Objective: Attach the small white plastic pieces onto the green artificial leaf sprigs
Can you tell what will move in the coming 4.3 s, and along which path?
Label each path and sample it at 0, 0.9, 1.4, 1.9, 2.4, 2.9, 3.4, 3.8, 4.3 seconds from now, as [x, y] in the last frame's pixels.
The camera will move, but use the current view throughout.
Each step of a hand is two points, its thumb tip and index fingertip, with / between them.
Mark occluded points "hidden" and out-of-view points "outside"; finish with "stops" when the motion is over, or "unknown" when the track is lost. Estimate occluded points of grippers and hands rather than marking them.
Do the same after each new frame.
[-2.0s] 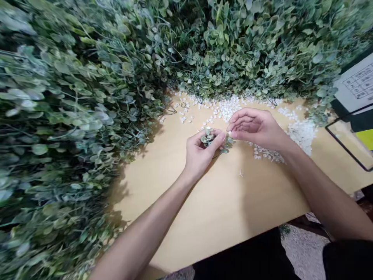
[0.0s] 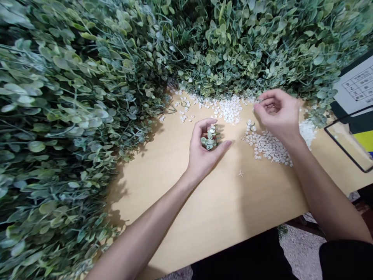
small white plastic piece: hidden hidden hidden [236, 121] [230, 131] [231, 131] [230, 131] [230, 132] [227, 132]
left hand: [235, 141]/[217, 124] [233, 140]/[216, 131] [230, 134]/[219, 132] [225, 131]/[224, 137] [227, 133]/[221, 146] [227, 134]/[220, 146] [228, 134]/[221, 146] [227, 133]/[223, 142] [226, 132]/[223, 137]
right hand: [255, 105]/[258, 100] [251, 119]/[247, 110] [252, 118]/[244, 114] [237, 124]/[240, 112] [234, 136]/[233, 118] [233, 136]/[233, 119] [234, 138]/[233, 119] [234, 137]/[235, 122] [229, 136]/[234, 126]

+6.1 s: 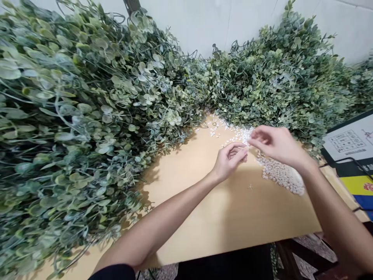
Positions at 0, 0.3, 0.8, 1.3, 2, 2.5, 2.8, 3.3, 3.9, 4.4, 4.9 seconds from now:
green artificial leaf sprig: hidden hidden [261, 111] [245, 143] [240, 141] [240, 142] [237, 145] [239, 147] [241, 146] [243, 144] [240, 145]
left hand: [249, 150]/[247, 149] [246, 147]/[245, 150] [229, 135]/[238, 142] [244, 144]/[242, 143] [242, 145]/[234, 141] [241, 145]/[234, 138] [242, 148]/[232, 136] [239, 150]/[236, 143] [244, 153]/[235, 140] [242, 151]/[233, 138] [243, 146]/[232, 141]
right hand: [249, 140]/[250, 139] [232, 119]/[229, 112] [266, 113]/[267, 106] [262, 136]/[261, 133] [269, 153]/[264, 151] [270, 149]/[266, 148] [269, 147]/[264, 145] [264, 150]/[260, 149] [247, 157]/[245, 151] [247, 153]/[249, 142] [247, 152]/[249, 141]

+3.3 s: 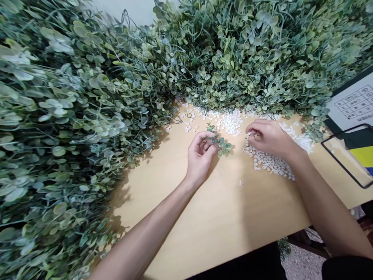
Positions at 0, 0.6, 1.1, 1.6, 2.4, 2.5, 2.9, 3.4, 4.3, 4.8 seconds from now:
green artificial leaf sprig: [219, 141] [219, 141] [222, 137] [218, 139] [223, 152] [223, 152] [225, 157] [224, 159] stops
left hand: [219, 145]/[214, 137] [225, 148]/[211, 133] [222, 146]/[209, 131] [220, 140]/[209, 136] [224, 142]/[213, 141] [222, 141]/[212, 138] [227, 142]/[227, 144] stops
right hand: [253, 136]/[248, 136] [228, 155]/[221, 149] [228, 147]/[231, 132] [228, 146]/[231, 130] [245, 132]/[242, 126] [246, 131]/[241, 127] [235, 140]/[238, 128] [232, 146]/[235, 134] [232, 150]/[235, 136] [230, 152]/[235, 136]

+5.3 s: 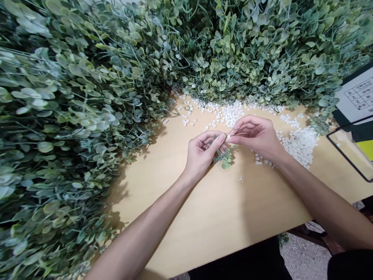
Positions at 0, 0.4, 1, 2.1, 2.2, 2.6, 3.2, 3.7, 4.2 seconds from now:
green artificial leaf sprig: [223, 155] [222, 155] [222, 156] [221, 144] [224, 147] [226, 144] [222, 147] [226, 143] [221, 148]
left hand: [225, 138]/[225, 138] [225, 139]/[225, 139] [225, 138]/[224, 140] [231, 147]/[212, 127] [232, 146]/[212, 127] [238, 151]/[216, 127] [227, 148]/[215, 131] [229, 141]/[223, 140] [225, 143]/[214, 139]
right hand: [229, 147]/[234, 132] [228, 147]/[233, 133] [227, 147]/[233, 135] [251, 130]/[250, 127] [252, 130]/[249, 128] [253, 129]/[248, 128] [262, 115]/[258, 112] [252, 126]/[248, 127] [243, 127]/[245, 121]

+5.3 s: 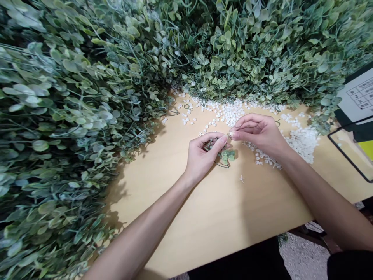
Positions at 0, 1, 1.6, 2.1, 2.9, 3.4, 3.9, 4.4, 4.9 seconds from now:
green artificial leaf sprig: [222, 152] [223, 152] [219, 151] [219, 151] [217, 148] [214, 140] [213, 138] [210, 137] [209, 140]
left hand: [229, 138]/[228, 138] [230, 137]/[228, 138] [225, 135]/[223, 140] [226, 135]/[223, 141] [220, 132]/[217, 132] [207, 128]/[209, 122] [222, 142]/[210, 122] [221, 136]/[204, 139] [219, 140]/[215, 136]
right hand: [234, 141]/[237, 129] [232, 140]/[236, 130] [224, 143]/[230, 135] [224, 141]/[231, 135] [232, 126]/[236, 118] [247, 131]/[245, 128] [247, 129]/[243, 127] [249, 126]/[244, 123] [238, 129]/[241, 122]

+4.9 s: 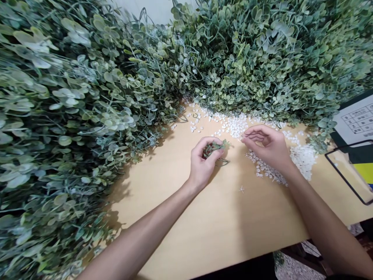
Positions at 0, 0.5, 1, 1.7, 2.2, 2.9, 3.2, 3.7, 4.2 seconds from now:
green artificial leaf sprig: [214, 149] [214, 149] [215, 151] [215, 152] [215, 151] [214, 151] [215, 149] [259, 197] hidden
small white plastic piece: [242, 138] [235, 143] [234, 146] [234, 148] [234, 148] [231, 149] hidden hidden hidden
left hand: [224, 150]/[221, 146] [230, 146]/[221, 135] [231, 147]/[229, 148] [234, 149]/[229, 149] [234, 148]/[230, 149] [234, 148]/[229, 149] [230, 145]/[227, 140] [216, 144]/[231, 147] [221, 154]/[232, 165]
right hand: [243, 141]/[245, 135] [237, 147]/[241, 136] [237, 152]/[241, 140] [236, 155]/[240, 143] [235, 155]/[240, 143] [231, 156]/[238, 148] [234, 157]/[240, 145] [314, 194]/[320, 157] [241, 158]/[248, 152]

